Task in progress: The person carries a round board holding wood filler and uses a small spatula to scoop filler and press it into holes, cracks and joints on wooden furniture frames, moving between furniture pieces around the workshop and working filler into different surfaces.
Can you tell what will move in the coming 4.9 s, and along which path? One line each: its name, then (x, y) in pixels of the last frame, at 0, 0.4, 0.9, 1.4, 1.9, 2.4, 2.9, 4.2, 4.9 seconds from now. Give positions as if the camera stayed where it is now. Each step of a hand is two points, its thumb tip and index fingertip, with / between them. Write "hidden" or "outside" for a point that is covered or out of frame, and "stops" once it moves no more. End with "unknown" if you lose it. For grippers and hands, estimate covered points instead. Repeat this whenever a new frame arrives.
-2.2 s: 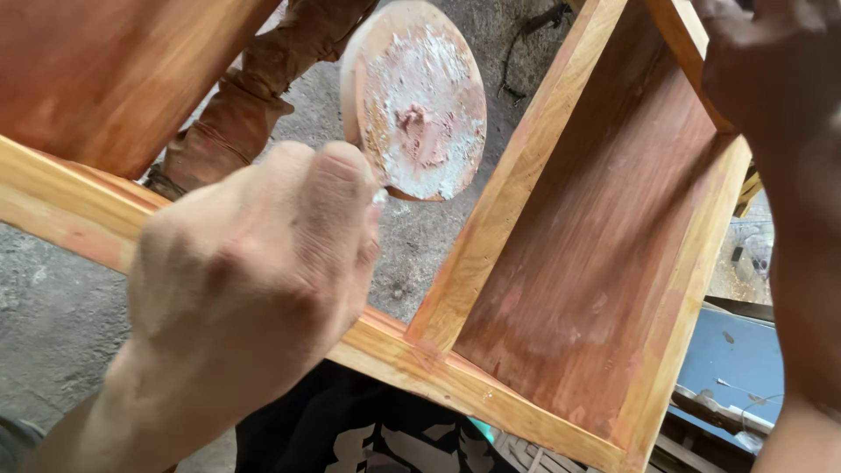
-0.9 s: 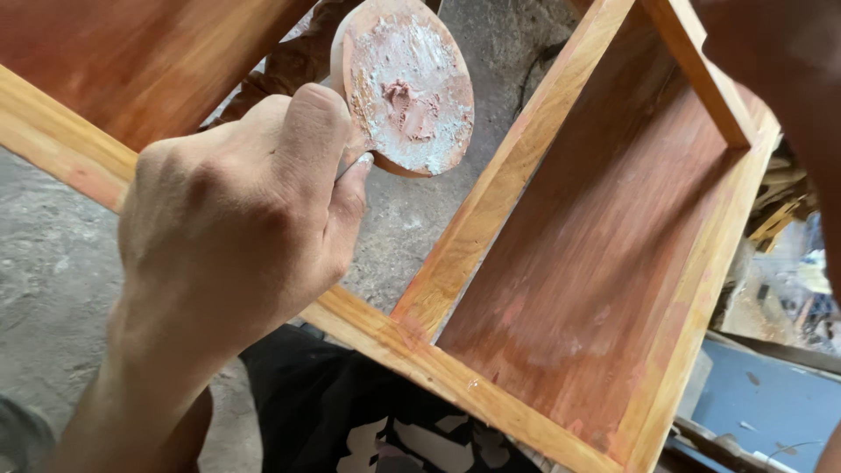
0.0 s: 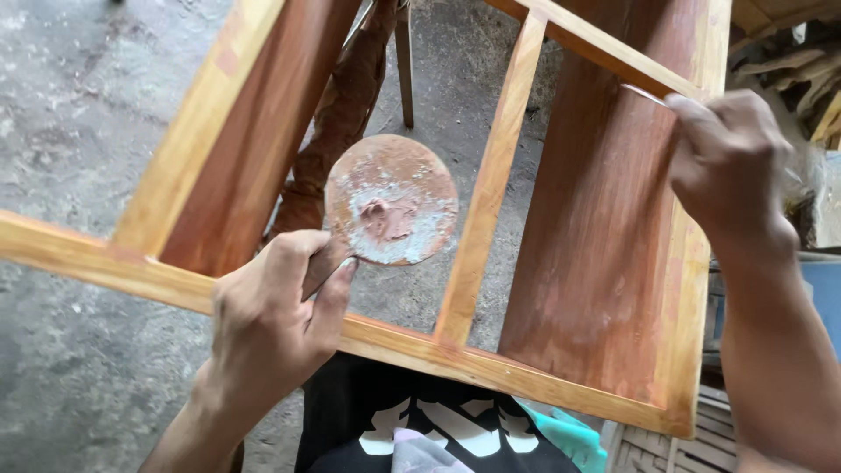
round wooden filler board with handle: (390, 202) (279, 174) (264, 164) (253, 151) (345, 251) (187, 89) outside outside outside
small metal spatula: (654, 99) (609, 37) (584, 108) (548, 206) (396, 285) (457, 2) outside (371, 0) outside
left hand: (339, 264)/(319, 243) (230, 243)/(201, 215) (223, 241)/(197, 201) (208, 228)/(177, 194) (288, 308)/(269, 281) (142, 170)/(106, 145) outside outside outside
right hand: (698, 127)/(681, 111) (653, 66)/(633, 49) outside (568, 239)/(567, 227) (439, 314)/(423, 289) (489, 48)/(480, 62) (407, 10)/outside (366, 16)/(359, 22) outside

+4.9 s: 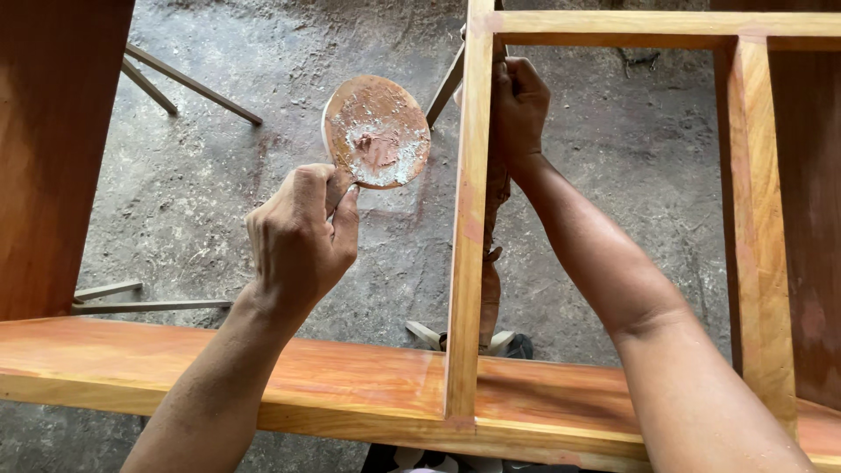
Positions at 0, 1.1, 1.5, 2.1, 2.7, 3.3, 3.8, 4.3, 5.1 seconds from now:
round wooden filler board with handle: (376, 134) (374, 140) (379, 143) (372, 140) (368, 136) (380, 130) (353, 113) (615, 189) outside
small metal spatula: (501, 55) (504, 65) (504, 73) (507, 70) (504, 64) (553, 26) (703, 197) outside outside
left hand: (351, 192)/(334, 181) (349, 191)/(331, 182) (351, 192)/(334, 184) (349, 192)/(330, 181) (347, 188)/(327, 179) (363, 185)/(344, 185) (305, 182)/(290, 191) unknown
right hand: (495, 68)/(488, 80) (504, 88)/(509, 62) (500, 87)/(510, 63) (502, 89)/(511, 65) (504, 81)/(513, 57) (553, 52)/(548, 39) (750, 233)/(733, 213) outside outside

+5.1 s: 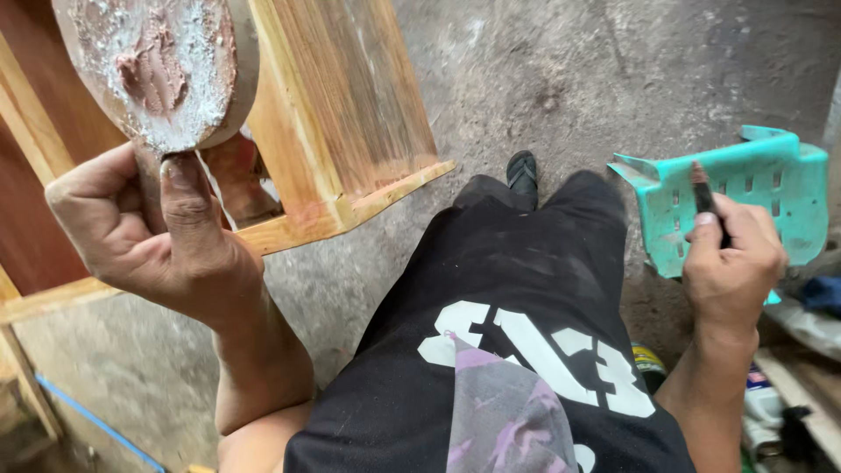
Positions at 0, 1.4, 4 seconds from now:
round wooden filler board with handle: (160, 60) outside hidden
small metal spatula: (703, 197) outside (351, 175)
left hand: (158, 164)/(154, 178) outside unknown
right hand: (707, 215)/(704, 197) outside (374, 165)/(352, 169)

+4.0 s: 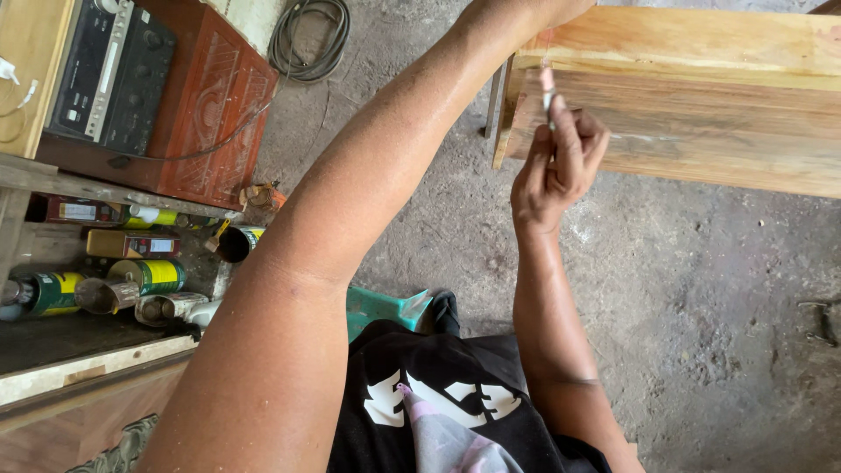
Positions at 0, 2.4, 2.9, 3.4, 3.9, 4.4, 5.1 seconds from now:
small metal spatula: (548, 97) (766, 399) outside outside outside outside outside
right hand: (544, 123)/(554, 102) (764, 425)/(768, 409) outside outside outside outside outside

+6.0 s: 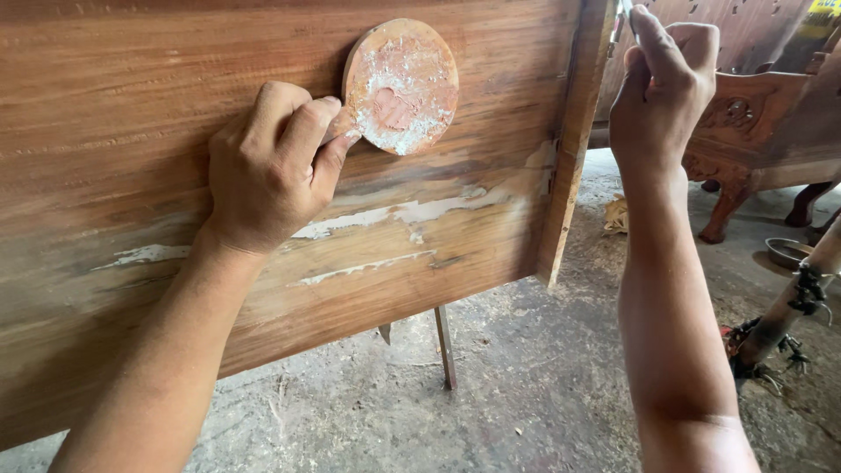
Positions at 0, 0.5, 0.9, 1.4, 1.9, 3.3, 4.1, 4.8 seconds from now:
round wooden filler board with handle: (399, 88) (402, 87) (403, 89) (403, 116) (408, 146) (397, 127) (403, 180) (412, 134)
small metal spatula: (628, 13) (643, 14) (621, 103) (600, 187) (582, 255) (544, 202) (627, 359) (555, 193)
left hand: (348, 125)/(330, 116) (349, 128)/(334, 116) (348, 131)/(334, 121) (348, 132)/(334, 122) (345, 134)/(338, 137) (335, 157)/(325, 142) (334, 170)/(339, 159) (348, 157)/(343, 142)
right hand: (652, 54)/(644, 19) (658, 35)/outside (660, 24)/(650, 41) (686, 35)/(666, 48) (583, 279)/(580, 269) (529, 240)/(543, 210) (639, 378)/(638, 374) (551, 234)/(564, 206)

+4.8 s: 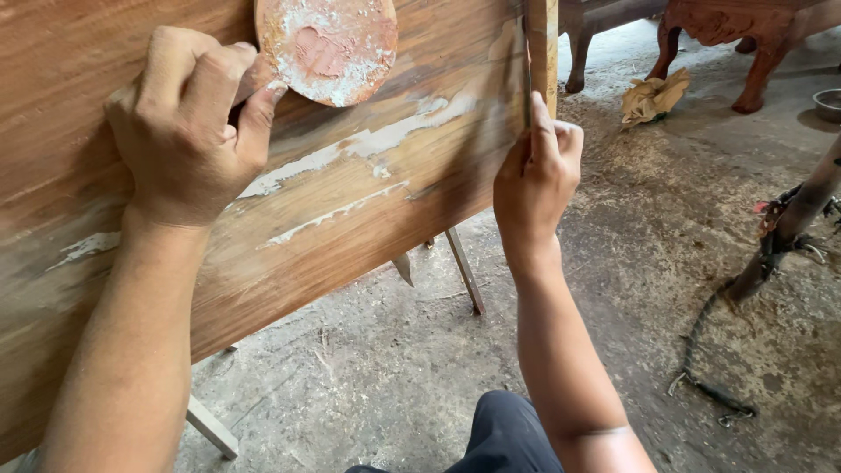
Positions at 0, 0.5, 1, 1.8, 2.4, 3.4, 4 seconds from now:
small metal spatula: (530, 81) (519, 52) (519, 46) (534, 73) (522, 51) (569, 5) (588, 113)
right hand: (533, 131)/(542, 94) (513, 109)/(514, 74) (509, 101)/(524, 61) (533, 123)/(547, 83) (516, 97)/(530, 56) (594, 37)/(590, 9) (599, 105)/(643, 101)

